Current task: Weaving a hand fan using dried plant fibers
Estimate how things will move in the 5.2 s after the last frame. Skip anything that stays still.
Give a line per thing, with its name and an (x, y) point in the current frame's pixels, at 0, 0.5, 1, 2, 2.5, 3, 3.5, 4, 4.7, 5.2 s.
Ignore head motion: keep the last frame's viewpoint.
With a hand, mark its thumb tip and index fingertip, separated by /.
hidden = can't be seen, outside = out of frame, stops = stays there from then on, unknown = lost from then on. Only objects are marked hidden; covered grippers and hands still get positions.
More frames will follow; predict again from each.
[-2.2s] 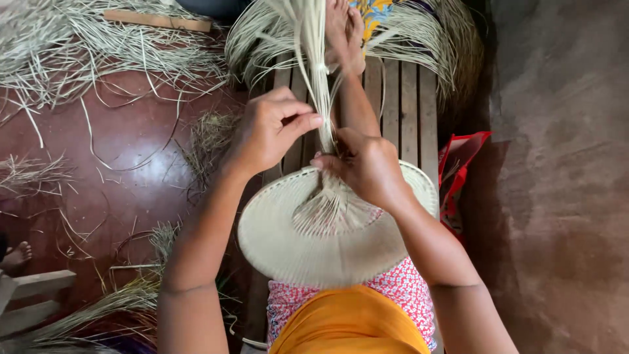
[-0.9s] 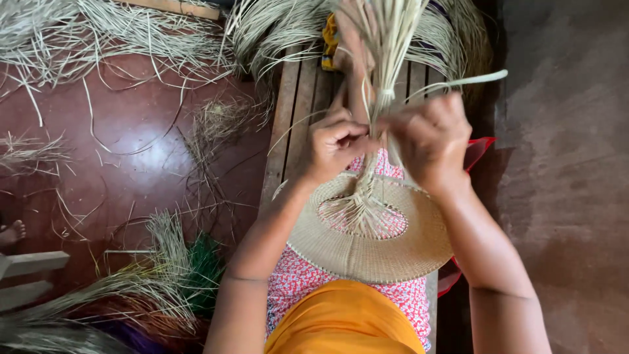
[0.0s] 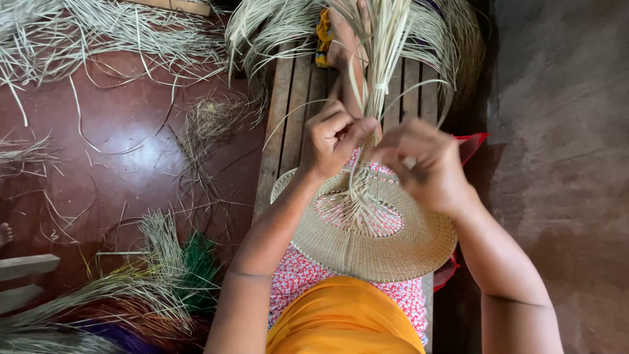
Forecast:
woven straw hand fan with loose fiber ends: (358, 197) (361, 200) (368, 204) (363, 213) (348, 189) (344, 185) (339, 183) (339, 185) (332, 181) (330, 181)
left hand: (374, 123)/(355, 136) (382, 131)/(365, 141) (398, 146)/(372, 148) (381, 155)/(361, 153) (349, 110)/(340, 120) (348, 112)/(341, 115) (344, 111)/(335, 117) (342, 108)/(335, 117) (337, 104)/(318, 118) (333, 107)/(314, 116)
right hand: (372, 156)/(379, 156) (383, 153)/(386, 153) (426, 118)/(417, 125) (354, 177)/(351, 177) (336, 127)/(337, 131) (351, 115)/(371, 92) (349, 135)/(355, 133) (346, 116)/(345, 113) (341, 134)/(345, 127) (355, 101)/(352, 116)

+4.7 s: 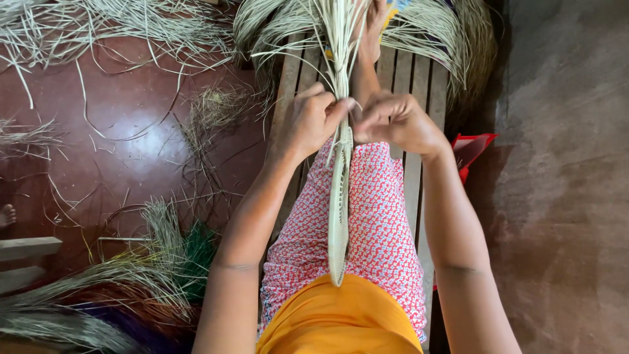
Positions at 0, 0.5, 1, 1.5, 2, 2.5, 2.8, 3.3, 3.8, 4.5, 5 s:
woven straw hand fan with loose fiber ends: (341, 180) (338, 179) (338, 180) (337, 183) (333, 190) (332, 191) (351, 189) (356, 189) (357, 188) (364, 195) (367, 198)
left hand: (349, 101)/(329, 114) (345, 104)/(326, 113) (346, 106)/(328, 113) (342, 106)/(327, 114) (335, 107)/(317, 118) (331, 100)/(315, 109) (346, 107)/(334, 118) (358, 108)/(343, 124) (360, 109)/(346, 123) (369, 111)/(354, 131) (376, 125)/(358, 137)
right hand: (352, 132)/(356, 125) (367, 99)/(363, 114) (357, 92)/(355, 113) (371, 82)/(364, 83) (323, 149)/(320, 139) (321, 147)/(334, 130) (338, 152)/(353, 133) (345, 156)/(358, 139) (349, 154)/(363, 124) (377, 114)/(383, 111) (377, 153)/(379, 149)

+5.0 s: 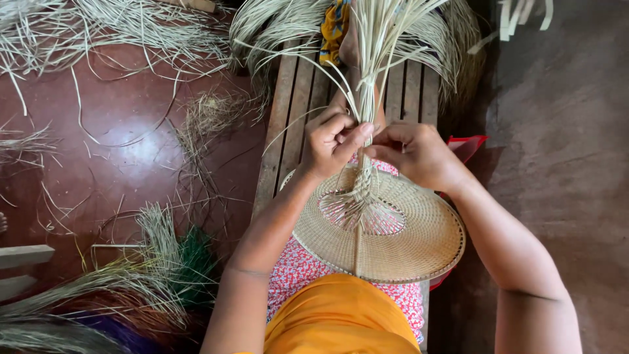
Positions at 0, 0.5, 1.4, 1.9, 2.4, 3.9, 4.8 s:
woven straw hand fan with loose fiber ends: (361, 197) (365, 198) (368, 207) (362, 202) (351, 185) (343, 182) (333, 186)
left hand: (369, 125)/(351, 137) (376, 126)/(360, 137) (390, 141)/(365, 151) (366, 116)/(346, 131) (351, 108)/(341, 118) (346, 107)/(336, 113) (328, 112)/(315, 123)
right hand: (370, 153)/(372, 149) (388, 151)/(385, 154) (353, 169)/(359, 122) (345, 131)/(347, 134) (341, 127)/(349, 115) (344, 133)/(348, 134) (324, 139)/(324, 138)

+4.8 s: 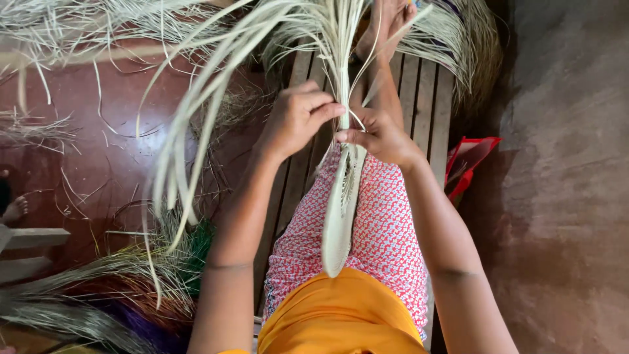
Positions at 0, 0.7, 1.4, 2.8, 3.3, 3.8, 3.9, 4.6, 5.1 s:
woven straw hand fan with loose fiber ends: (345, 180) (358, 193) (358, 200) (361, 196) (372, 208) (367, 209) (373, 209) (355, 178) (352, 179)
left hand: (343, 105)/(329, 117) (364, 118)/(357, 127) (374, 128)/(360, 135) (374, 130)/(355, 135) (398, 150)/(373, 151) (377, 142)/(356, 139) (379, 136)/(358, 131) (371, 108)/(358, 114) (359, 107)/(351, 120)
right hand: (337, 133)/(338, 132) (348, 151)/(378, 123) (370, 161)/(375, 171) (375, 178)/(381, 178) (406, 122)/(422, 111) (347, 168)/(351, 162) (347, 157)/(349, 154) (364, 121)/(389, 100) (342, 153)/(346, 154)

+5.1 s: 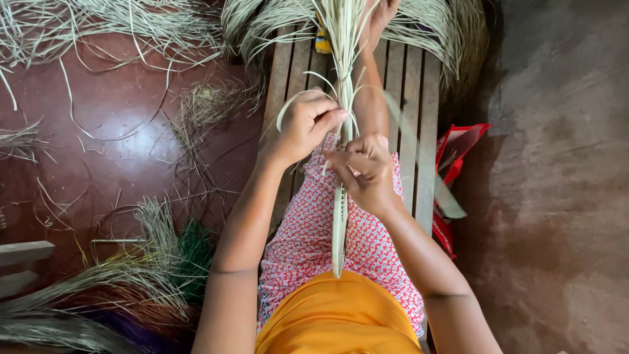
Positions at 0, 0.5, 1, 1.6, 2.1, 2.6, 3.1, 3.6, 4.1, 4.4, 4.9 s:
woven straw hand fan with loose fiber ends: (341, 185) (343, 184) (342, 183) (339, 182) (338, 188) (336, 200) (357, 201) (357, 201) (362, 218) stops
left hand: (344, 109)/(337, 122) (351, 118)/(337, 124) (342, 109)/(331, 119) (338, 110)/(327, 113) (329, 112)/(313, 127) (315, 106)/(307, 118) (365, 126)/(356, 137) (367, 129)/(354, 138) (367, 154)/(353, 159) (367, 155)/(353, 165) (366, 154)/(353, 154)
right hand: (330, 158)/(334, 158) (355, 113)/(361, 127) (348, 80)/(350, 82) (345, 103)/(345, 115) (326, 148)/(329, 130) (300, 144)/(332, 120) (368, 130)/(397, 95) (373, 162)/(369, 158) (387, 165)/(421, 138) (361, 184)/(386, 157) (351, 166)/(379, 150)

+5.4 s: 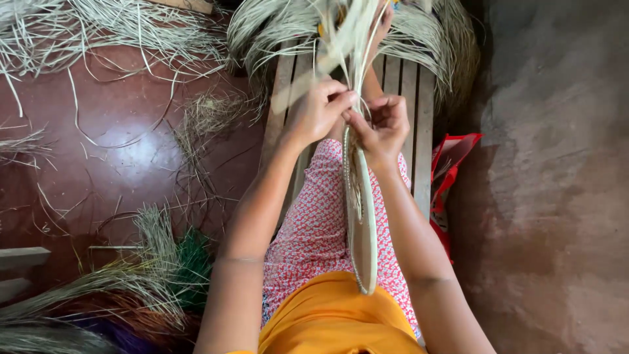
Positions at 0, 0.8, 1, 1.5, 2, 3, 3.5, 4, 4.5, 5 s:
woven straw hand fan with loose fiber ends: (358, 182) (369, 166) (366, 170) (367, 169) (365, 171) (363, 171) (363, 173) (357, 173) (354, 177) (346, 176)
left hand: (359, 97)/(351, 98) (374, 93)/(361, 109) (369, 91)/(356, 108) (374, 99)/(363, 107) (367, 99)/(362, 101) (363, 90)/(350, 104) (373, 109)/(355, 102) (348, 98)/(347, 112) (355, 94)/(349, 94) (350, 95)/(340, 108)
right hand: (346, 111)/(377, 104) (369, 80)/(385, 78) (349, 130)/(359, 125) (381, 80)/(387, 85) (377, 120)/(377, 118) (370, 79)/(381, 58) (387, 108)/(392, 100) (338, 117)/(339, 108) (341, 113)/(338, 128) (331, 111)/(370, 74)

